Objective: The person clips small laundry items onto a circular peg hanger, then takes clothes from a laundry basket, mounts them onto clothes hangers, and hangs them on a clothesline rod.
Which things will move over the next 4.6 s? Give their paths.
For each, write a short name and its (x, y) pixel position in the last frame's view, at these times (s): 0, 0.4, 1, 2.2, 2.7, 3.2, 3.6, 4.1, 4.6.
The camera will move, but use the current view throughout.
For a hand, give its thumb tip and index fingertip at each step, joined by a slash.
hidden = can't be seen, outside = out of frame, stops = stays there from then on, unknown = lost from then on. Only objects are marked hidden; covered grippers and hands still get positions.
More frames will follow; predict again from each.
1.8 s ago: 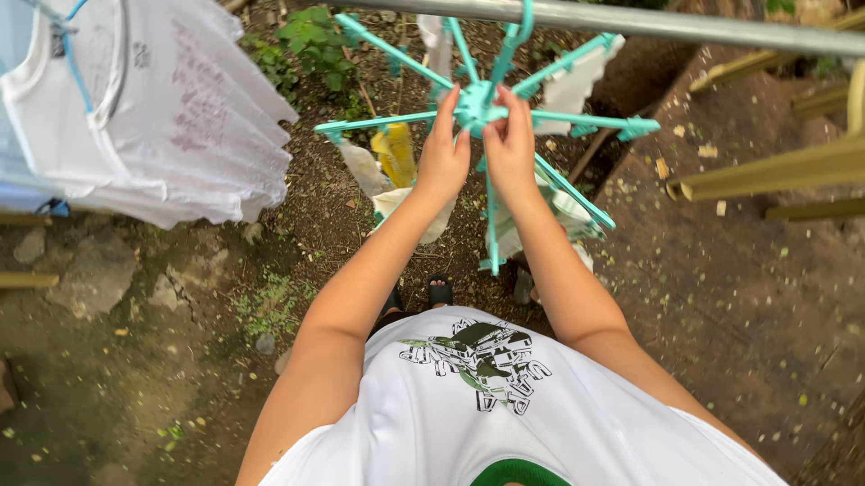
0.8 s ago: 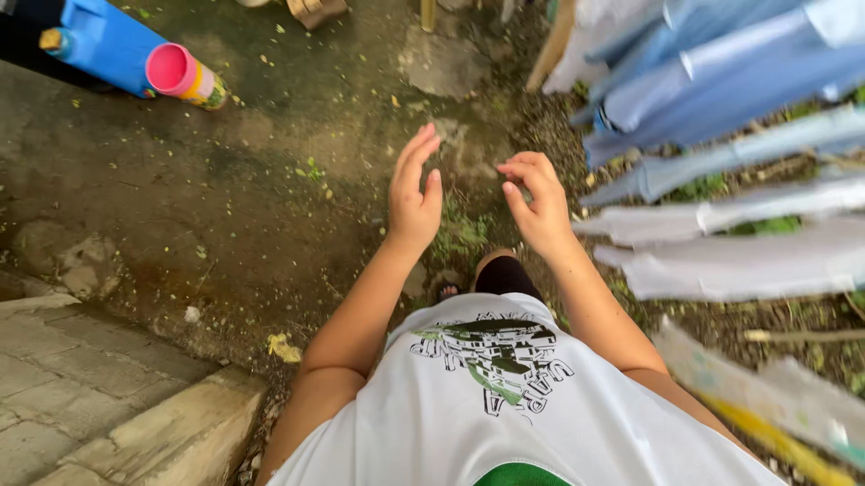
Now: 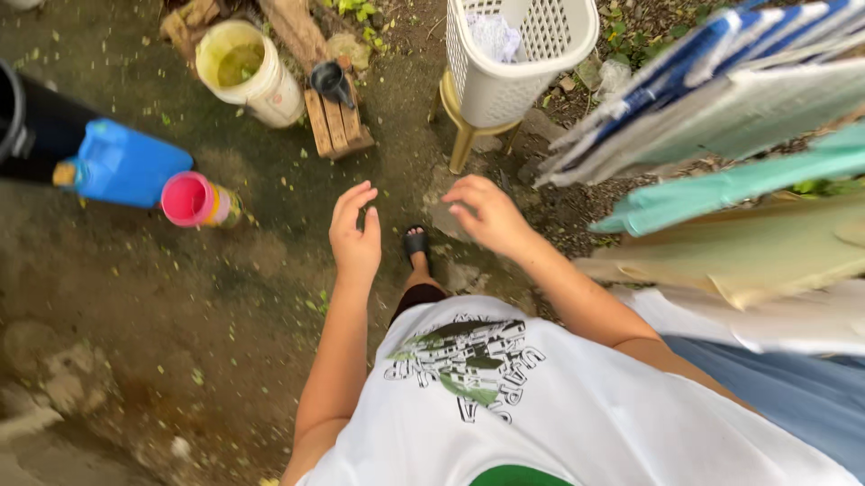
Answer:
white and grey patterned garment: (489, 35) (489, 35) (484, 31) (532, 26) (554, 11) outside outside outside (538, 8)
left hand: (374, 210)/(375, 193) outside outside outside outside outside outside outside outside
right hand: (453, 212)/(448, 201) (452, 20)/(450, 9) (457, 3)/(456, 8) outside outside outside outside outside outside

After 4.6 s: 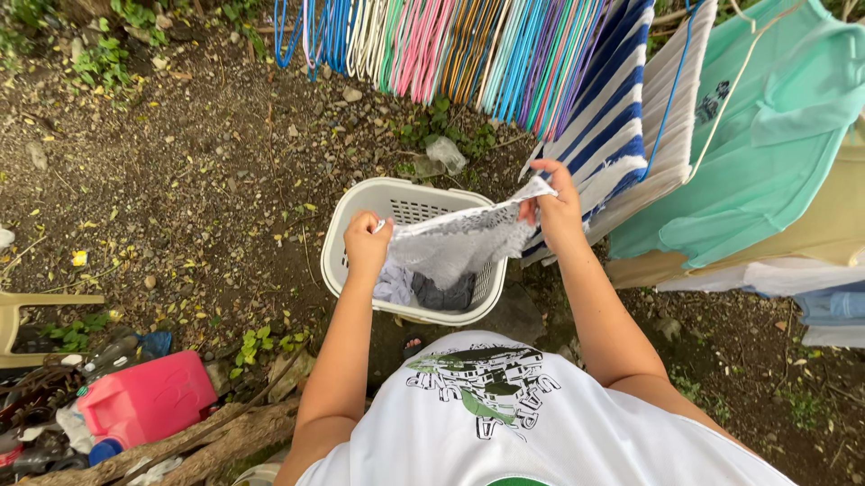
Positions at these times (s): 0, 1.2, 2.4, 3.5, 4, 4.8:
white and grey patterned garment: (457, 239) (449, 217) (380, 178) stops
left hand: (389, 221)/(371, 234) (340, 214)/(333, 195) (424, 103)/(409, 94) (423, 103)/(406, 93) (414, 105)/(401, 91) (422, 99)/(418, 100)
right hand: (537, 190)/(533, 166) (572, 175)/(567, 160) (429, 101)/(436, 91) (427, 94)/(431, 92) (452, 97)/(452, 78) (437, 96)/(442, 101)

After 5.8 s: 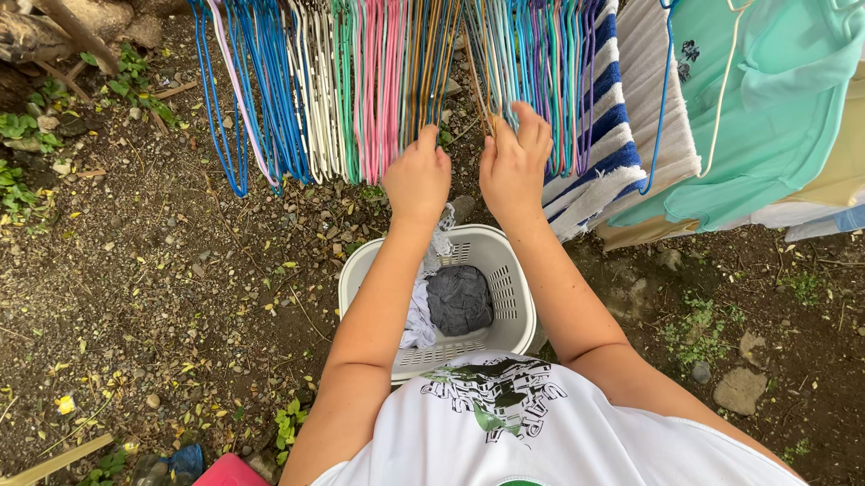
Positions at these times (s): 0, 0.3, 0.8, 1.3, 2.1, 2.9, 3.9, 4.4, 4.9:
white and grey patterned garment: (441, 239) (435, 247) (427, 247) (428, 249) (432, 248) (442, 240) (442, 242) (442, 216) (440, 216)
left hand: (438, 150)/(431, 135) (438, 151)/(433, 128) (429, 159)/(435, 149) (429, 162)/(434, 154) (445, 150)/(433, 133) (463, 157)/(446, 164) (447, 160)/(450, 155) (455, 115)/(459, 123) (457, 112)/(458, 123)
right hand: (488, 142)/(493, 126) (474, 142)/(470, 123) (469, 133)/(475, 94) (446, 132)/(462, 128) (453, 132)/(463, 108) (478, 133)/(477, 126) (472, 127)/(481, 115) (473, 130)/(472, 120) (473, 133)/(475, 131)

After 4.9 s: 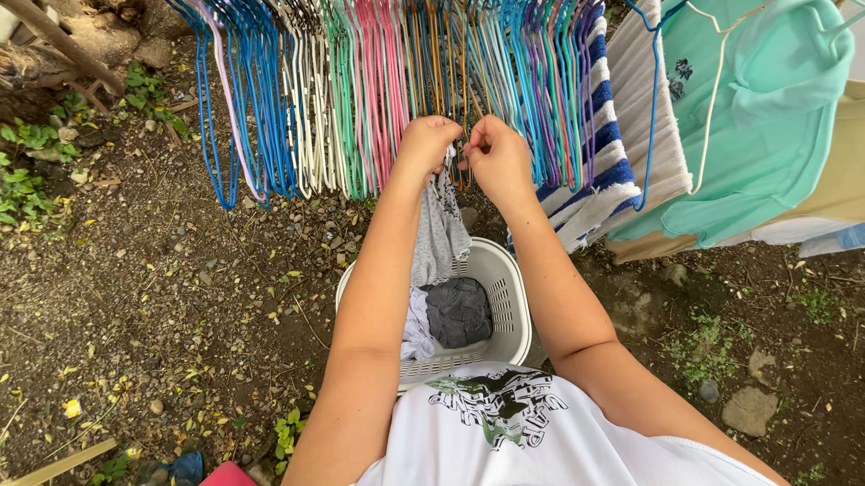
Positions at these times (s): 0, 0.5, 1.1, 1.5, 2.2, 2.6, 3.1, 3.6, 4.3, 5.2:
white and grey patterned garment: (439, 227) (432, 234) (433, 238) (430, 240) (432, 229) (439, 208) (438, 217) (447, 226) (446, 277) (630, 258)
dark teal wire hanger: hidden hidden hidden hidden hidden (443, 30) (442, 35) (469, 113) (540, 264) (807, 303)
left hand: (456, 126)/(457, 136) (440, 120)/(437, 135) (434, 125)/(424, 135) (437, 126)/(437, 117) (453, 106)/(440, 114) (465, 73)/(456, 83) (446, 59)/(444, 88) (476, 93)/(468, 103) (444, 245)/(446, 220) (590, 303)/(571, 256)
right hand: (471, 146)/(472, 144) (473, 149)/(476, 135) (486, 126)/(511, 87) (468, 139)/(464, 104) (468, 109)/(463, 104) (481, 65)/(473, 47) (504, 77)/(504, 51) (465, 75)/(476, 25) (548, 268)/(549, 241) outside

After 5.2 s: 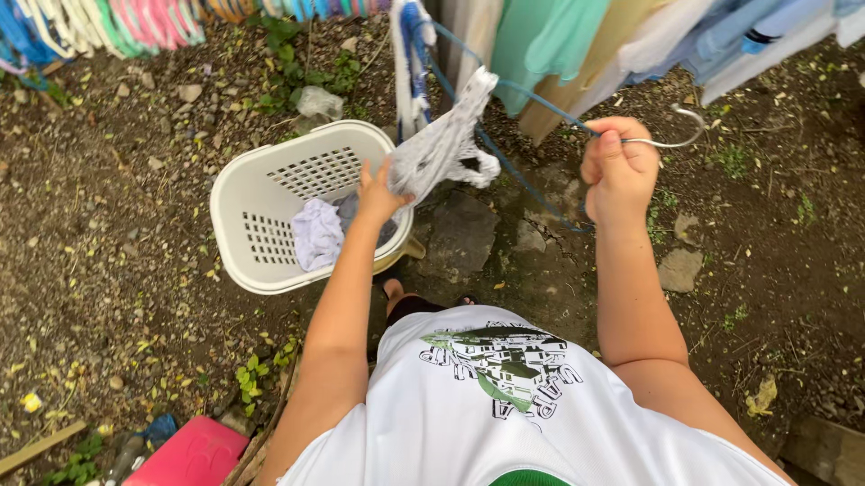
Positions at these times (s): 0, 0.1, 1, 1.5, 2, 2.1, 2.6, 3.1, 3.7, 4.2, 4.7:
white and grey patterned garment: (443, 146) (449, 144) (567, 200) (511, 212) (466, 192) (462, 191) (482, 166) (508, 165) (664, 220) outside outside
dark teal wire hanger: (520, 135) (529, 139) (652, 136) (647, 159) (529, 135) (521, 145) (518, 143) (535, 124) (735, 182) outside outside
left hand: (415, 198)/(386, 154) (425, 194)/(404, 159) (558, 135)/(540, 133) (527, 179)/(517, 178) (432, 126)/(427, 124) (428, 124)/(425, 123) (421, 110)/(415, 106) (444, 107)/(436, 106) (637, 149)/(645, 136) (862, 108)/outside outside
right hand: (608, 132)/(596, 130) (619, 137)/(605, 135) (634, 170)/(671, 157) (492, 207)/(481, 211) (565, 202)/(555, 204) (583, 190)/(567, 193) (632, 170)/(644, 161) (622, 167)/(631, 164) (768, 252)/(770, 237) outside outside

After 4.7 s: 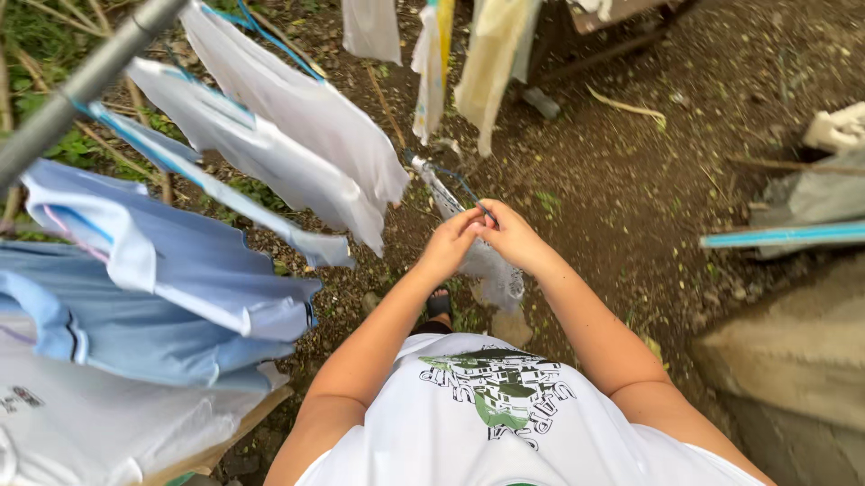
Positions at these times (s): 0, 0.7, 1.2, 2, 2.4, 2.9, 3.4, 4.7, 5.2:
white and grey patterned garment: (480, 257) (349, 33) (295, 76) hidden hidden hidden hidden hidden hidden
dark teal wire hanger: (459, 193) (371, 66) (297, 59) hidden hidden hidden hidden hidden hidden
left hand: (478, 229)/(483, 211) (389, 95)/(357, 58) (325, 124)/(291, 100) outside outside outside outside outside outside
right hand: (475, 229)/(478, 206) (378, 80)/(358, 62) (336, 100)/(311, 71) outside outside outside outside outside outside

